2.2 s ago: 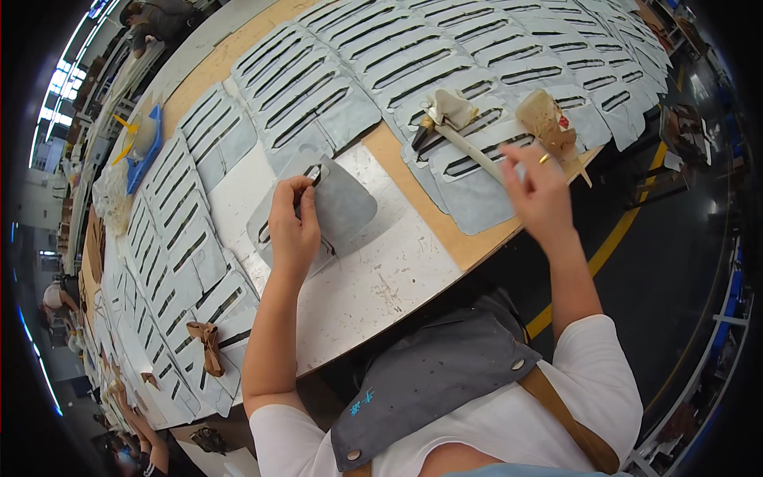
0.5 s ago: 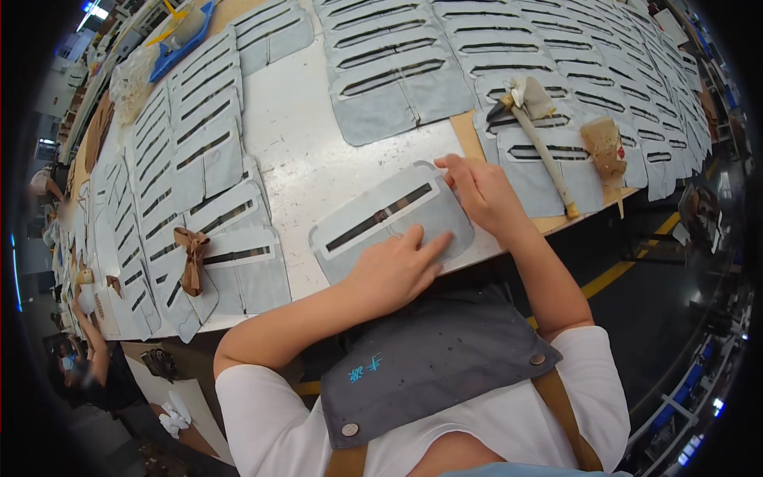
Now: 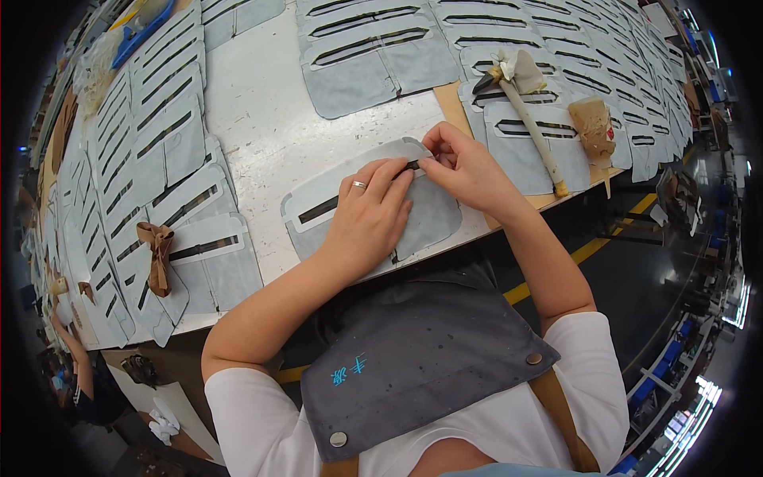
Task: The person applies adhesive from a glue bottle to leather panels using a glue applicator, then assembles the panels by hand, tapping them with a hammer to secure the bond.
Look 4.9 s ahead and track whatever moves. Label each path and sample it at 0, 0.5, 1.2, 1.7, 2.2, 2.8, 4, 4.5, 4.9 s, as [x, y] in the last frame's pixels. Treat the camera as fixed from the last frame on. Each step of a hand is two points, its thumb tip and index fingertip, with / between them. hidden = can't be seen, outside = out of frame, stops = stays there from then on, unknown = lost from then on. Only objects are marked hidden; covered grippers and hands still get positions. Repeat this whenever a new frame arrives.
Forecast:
left hand: [403, 204]/[410, 174] [403, 200]/[413, 169] [398, 201]/[415, 170] [391, 194]/[412, 170] [393, 198]/[418, 168] [391, 201]/[412, 175] [296, 202]/[295, 192] [293, 226]/[306, 212] [297, 223]/[306, 214]
right hand: [422, 162]/[425, 152] [439, 168]/[434, 153] [437, 199]/[426, 177] [436, 202]/[424, 179] [438, 203]/[426, 179] [441, 192]/[433, 177] [353, 233]/[320, 214] [349, 229]/[311, 212] [353, 225]/[316, 203]

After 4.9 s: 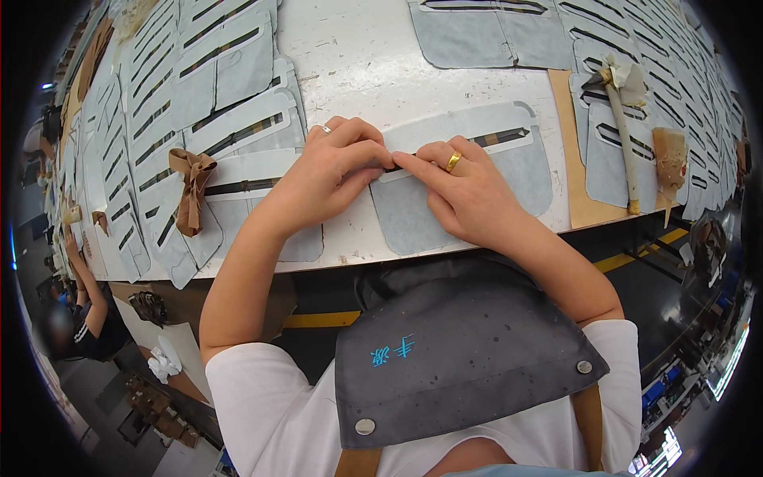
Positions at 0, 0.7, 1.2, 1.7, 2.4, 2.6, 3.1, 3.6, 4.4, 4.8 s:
left hand: [373, 174]/[386, 166] [361, 188]/[376, 175] [367, 184]/[379, 170] [366, 181]/[378, 168] [392, 182]/[401, 165] [476, 188]/[487, 157] [480, 176]/[495, 142] [481, 148]/[498, 134] [450, 166]/[473, 149] [426, 166]/[438, 150]
right hand: [436, 189]/[403, 157] [431, 193]/[405, 169] [433, 194]/[395, 180] [430, 195]/[399, 174] [462, 135]/[446, 111] [470, 118]/[465, 98] [471, 85]/[478, 60] [523, 146]/[521, 123] [523, 156]/[512, 141] [475, 165]/[468, 145]

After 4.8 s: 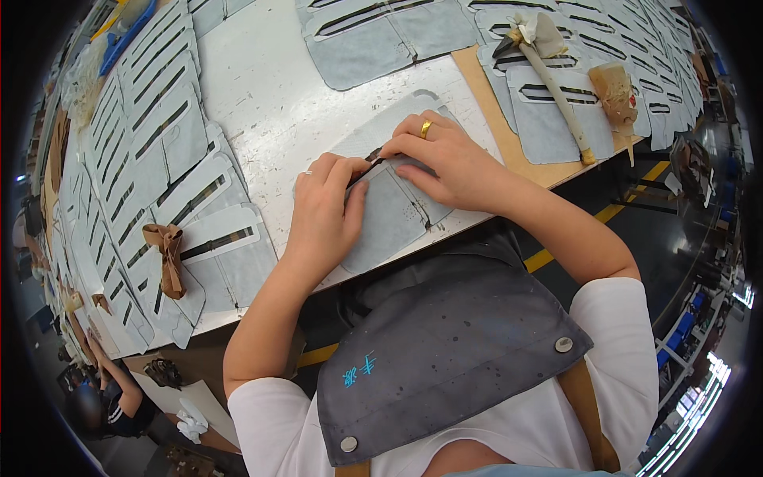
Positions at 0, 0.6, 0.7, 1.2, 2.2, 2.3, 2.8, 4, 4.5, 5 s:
grey slotted leather panel: [386, 181] [383, 183] [383, 181] [387, 180] [391, 183] [395, 183] [407, 170] [325, 137] [341, 147] [346, 153]
hammer with cloth-wrapped head: [547, 82] [547, 82] [547, 82] [547, 82] [547, 82] [542, 67] [559, 47] [499, 82] [503, 89] [503, 89]
left hand: [359, 185]/[365, 167] [358, 192]/[375, 172] [357, 189]/[372, 167] [359, 187]/[370, 164] [329, 244]/[331, 218] [336, 243]/[340, 217] [388, 229]/[399, 200] [368, 209]/[375, 222] [380, 169]/[376, 140] [388, 170]/[405, 148]
right hand: [404, 170]/[391, 153] [405, 177]/[392, 172] [407, 171]/[394, 162] [426, 158]/[409, 138] [491, 76]/[483, 51] [510, 73]/[507, 49] [554, 87]/[547, 45] [503, 113]/[495, 98] [430, 142]/[416, 129] [433, 141]/[422, 132]

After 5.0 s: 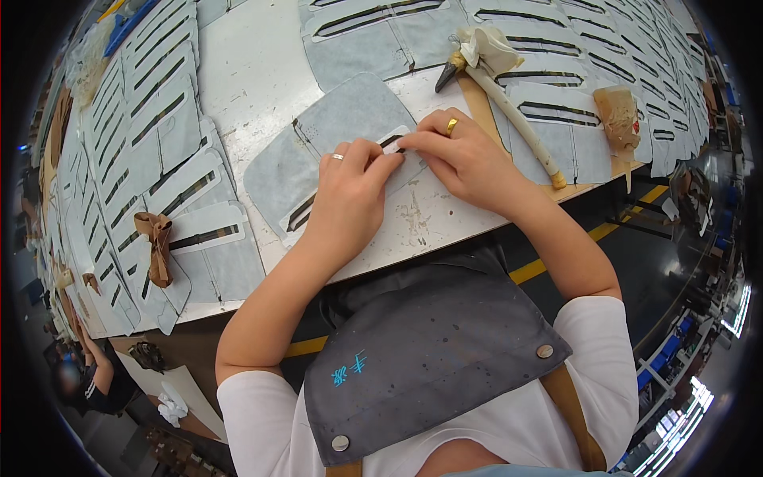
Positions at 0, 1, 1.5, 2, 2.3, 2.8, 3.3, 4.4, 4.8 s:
left hand: [377, 177]/[396, 156] [372, 180]/[403, 139] [364, 192]/[367, 165] [363, 191]/[378, 171] [344, 210]/[348, 187] [342, 210]/[353, 191] [342, 219]/[362, 196] [332, 231]/[336, 211] [315, 244]/[317, 226]
right hand: [425, 152]/[414, 142] [420, 132]/[417, 125] [411, 165]/[402, 142] [410, 167]/[396, 154] [384, 187]/[374, 174] [387, 190]/[374, 185] [392, 200]/[375, 193] [378, 213]/[359, 197] [374, 217]/[347, 211]

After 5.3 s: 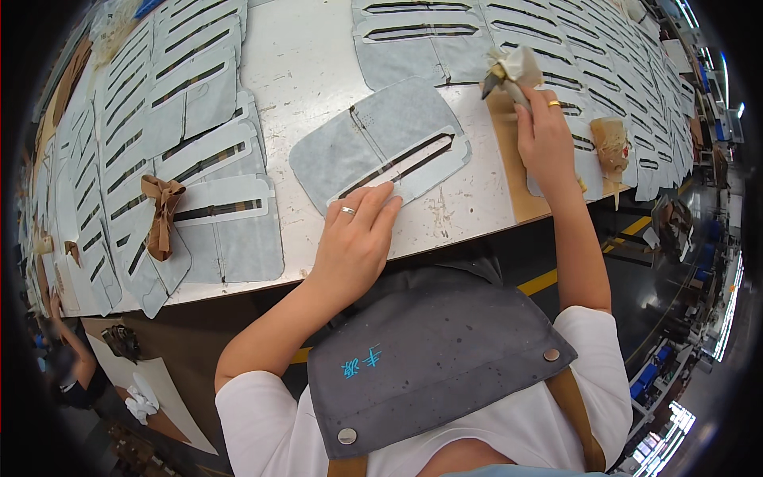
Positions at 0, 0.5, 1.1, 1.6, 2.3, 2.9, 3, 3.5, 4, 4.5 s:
grey slotted leather panel: [380, 147] [378, 149] [383, 150] [379, 150] [365, 156] stops
hammer with cloth-wrapped head: [526, 107] [468, 176] [451, 175] [507, 153] [523, 170] stops
translucent glue squeeze bottle: [610, 148] [610, 148] [610, 148] [610, 148] [608, 145] [650, 160] [617, 153] [538, 149] [533, 174] [541, 159]
left hand: [379, 223]/[394, 203] [392, 221]/[405, 201] [396, 229]/[406, 199] [396, 228]/[404, 200] [397, 196]/[399, 178] [407, 185]/[409, 175] [407, 183]/[407, 175] [411, 175]/[410, 170] stops
right hand: [519, 108]/[522, 89] [472, 198]/[465, 160] [460, 190]/[444, 151] [468, 188]/[461, 154] [604, 135]/[624, 128] [668, 171]/[635, 134] [648, 178]/[609, 123] [535, 173]/[529, 130] [487, 214]/[517, 132] [525, 198]/[543, 121]

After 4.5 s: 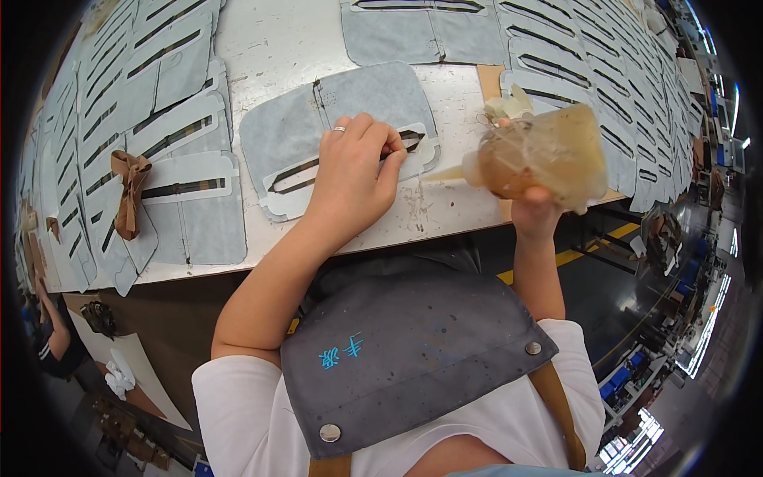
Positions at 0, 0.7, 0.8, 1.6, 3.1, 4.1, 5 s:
grey slotted leather panel: [340, 141] [338, 142] [338, 142] [345, 137] [324, 149] [326, 149] [327, 142]
translucent glue squeeze bottle: [536, 159] [507, 136] [506, 135] [640, 158] [506, 122] [507, 102] [585, 135]
left hand: [394, 154]/[391, 154] [396, 156]/[395, 154] [396, 156]/[395, 154] [341, 110]/[339, 86] [369, 135]/[373, 128] [371, 138]/[375, 130] [367, 132]/[369, 127]
right hand: [512, 201]/[543, 117] [483, 173]/[512, 94] [482, 176]/[515, 95] [667, 195]/[631, 123] [461, 172]/[491, 131] [481, 143]/[507, 106] [568, 154]/[583, 121]

